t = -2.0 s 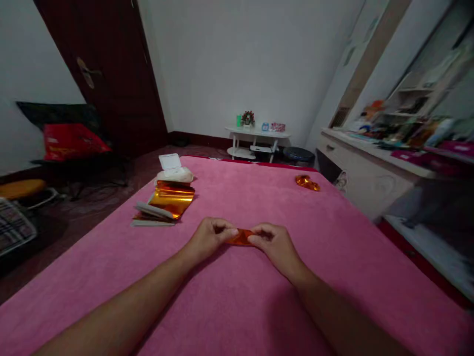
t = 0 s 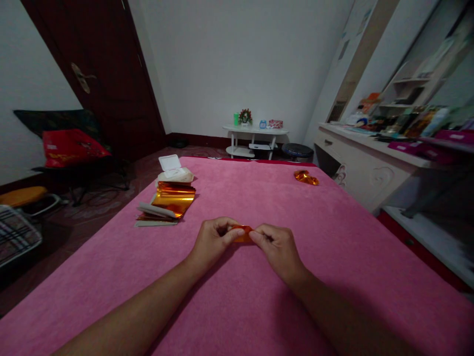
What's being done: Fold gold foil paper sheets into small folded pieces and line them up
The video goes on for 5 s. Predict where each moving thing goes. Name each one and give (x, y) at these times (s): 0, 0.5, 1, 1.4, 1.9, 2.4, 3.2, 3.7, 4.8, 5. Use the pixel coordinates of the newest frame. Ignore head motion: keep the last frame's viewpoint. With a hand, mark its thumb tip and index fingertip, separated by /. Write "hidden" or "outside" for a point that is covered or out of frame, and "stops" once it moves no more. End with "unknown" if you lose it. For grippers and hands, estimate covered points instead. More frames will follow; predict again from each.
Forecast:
folded gold foil piece: (243, 234) (246, 227) (247, 228) (241, 237) (242, 236) (246, 230) (240, 242) (240, 245) (242, 233) (244, 234)
left hand: (244, 231)/(242, 232) (237, 224)/(237, 231) (236, 224)/(237, 238) (238, 227)/(236, 242) (238, 225)/(229, 240) (236, 227)/(239, 234) (237, 229)/(238, 238) (246, 236)/(240, 253) (240, 223)/(242, 228) (242, 227)/(245, 224)
right hand: (252, 233)/(255, 245) (258, 227)/(263, 241) (258, 228)/(264, 243) (251, 236)/(257, 251) (253, 235)/(258, 249) (257, 228)/(260, 242) (250, 241)/(257, 256) (246, 244)/(238, 243) (252, 232)/(250, 249) (250, 233)/(249, 247)

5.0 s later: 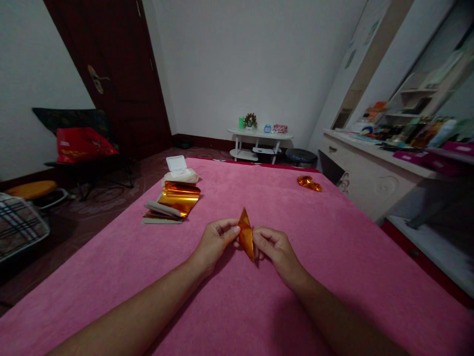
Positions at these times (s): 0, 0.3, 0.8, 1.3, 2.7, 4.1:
left hand: (245, 229)/(248, 226) (245, 229)/(246, 222) (249, 232)/(248, 227) (242, 226)/(240, 224) (243, 235)/(238, 237) (239, 238)/(235, 244)
right hand: (253, 235)/(251, 249) (255, 234)/(251, 250) (256, 232)/(251, 249) (246, 245)/(246, 244) (263, 235)/(256, 236) (266, 236)/(264, 248)

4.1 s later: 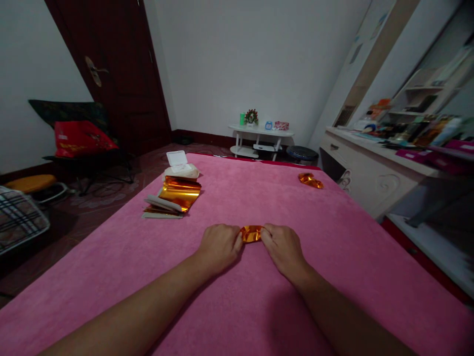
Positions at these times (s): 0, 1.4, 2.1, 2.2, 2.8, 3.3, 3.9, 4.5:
left hand: (241, 233)/(237, 240) (243, 227)/(235, 239) (239, 222)/(233, 235) (241, 224)/(235, 237) (244, 229)/(237, 241) (238, 220)/(235, 238) (238, 219)/(236, 238) (251, 231)/(253, 234)
right hand: (267, 232)/(266, 244) (257, 235)/(263, 253) (255, 240)/(262, 255) (259, 234)/(264, 251) (262, 229)/(269, 250) (258, 233)/(263, 255) (263, 225)/(267, 245) (262, 222)/(264, 245)

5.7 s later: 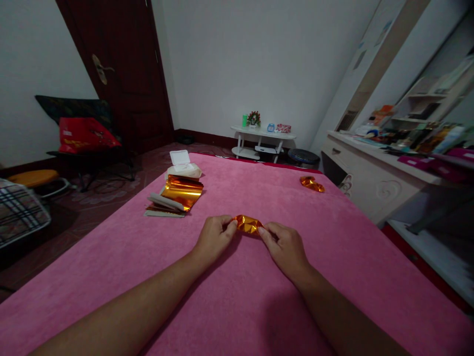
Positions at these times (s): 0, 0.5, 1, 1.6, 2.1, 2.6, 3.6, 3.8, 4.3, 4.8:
folded gold foil piece: (248, 224) (254, 230) (254, 233) (255, 232) (253, 232) (252, 226) hidden hidden hidden (311, 193)
left hand: (237, 221)/(236, 236) (244, 227)/(241, 243) (245, 226)/(242, 246) (245, 227)/(242, 245) (245, 223)/(240, 245) (239, 217)/(235, 236) (247, 224)/(240, 242) stops
right hand: (261, 229)/(263, 239) (266, 226)/(272, 243) (268, 228)/(276, 246) (267, 229)/(276, 247) (266, 228)/(276, 248) (264, 228)/(268, 246) (328, 202)/(330, 189) (322, 199)/(324, 180) (318, 198)/(319, 180) (324, 194)/(325, 188)

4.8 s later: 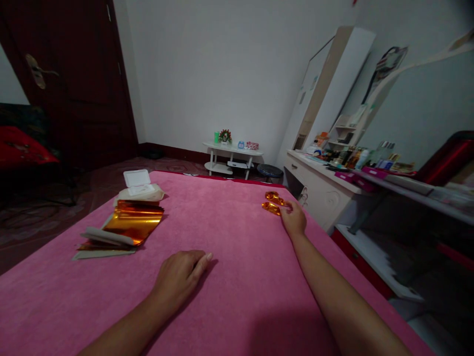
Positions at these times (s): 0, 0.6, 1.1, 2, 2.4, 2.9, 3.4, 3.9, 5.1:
folded gold foil piece: (272, 209) (282, 205) stops
left hand: (211, 254)/(203, 275) (212, 255)/(203, 275) (211, 260)/(203, 272) (133, 253)/(123, 251) (139, 254)/(124, 249) (139, 236)/(129, 212) (138, 236)/(138, 230) (156, 231)/(137, 222) (147, 242)/(134, 235)
right hand: (284, 208)/(285, 202) (292, 207)/(295, 207) (274, 213)/(279, 208) (230, 243)/(227, 243) stops

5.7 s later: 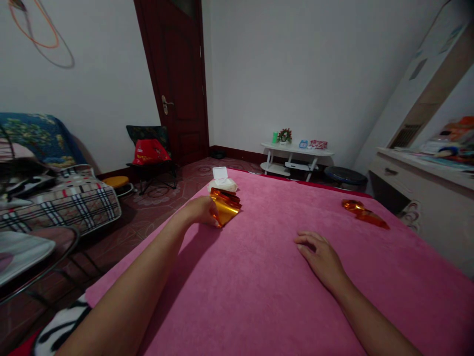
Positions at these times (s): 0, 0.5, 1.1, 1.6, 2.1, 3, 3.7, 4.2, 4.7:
gold foil sheet with grey back: (226, 211) (219, 212) (222, 212) (222, 212) (221, 212) (297, 236) (316, 282) (307, 263) (304, 268)
left hand: (219, 226)/(218, 221) (219, 236)/(212, 232) (216, 234)/(214, 228) (215, 226)/(212, 227) (213, 223)/(208, 225) (274, 210)/(271, 219) (301, 281)/(306, 277) (307, 309)/(309, 265) (279, 260)/(285, 238)
right hand: (301, 245)/(295, 243) (301, 245)/(295, 243) (301, 245)/(295, 243) (301, 245)/(295, 243) (301, 245)/(295, 243) (317, 238)/(303, 223) (314, 251)/(311, 240) (321, 247)/(305, 239) (306, 255)/(294, 241)

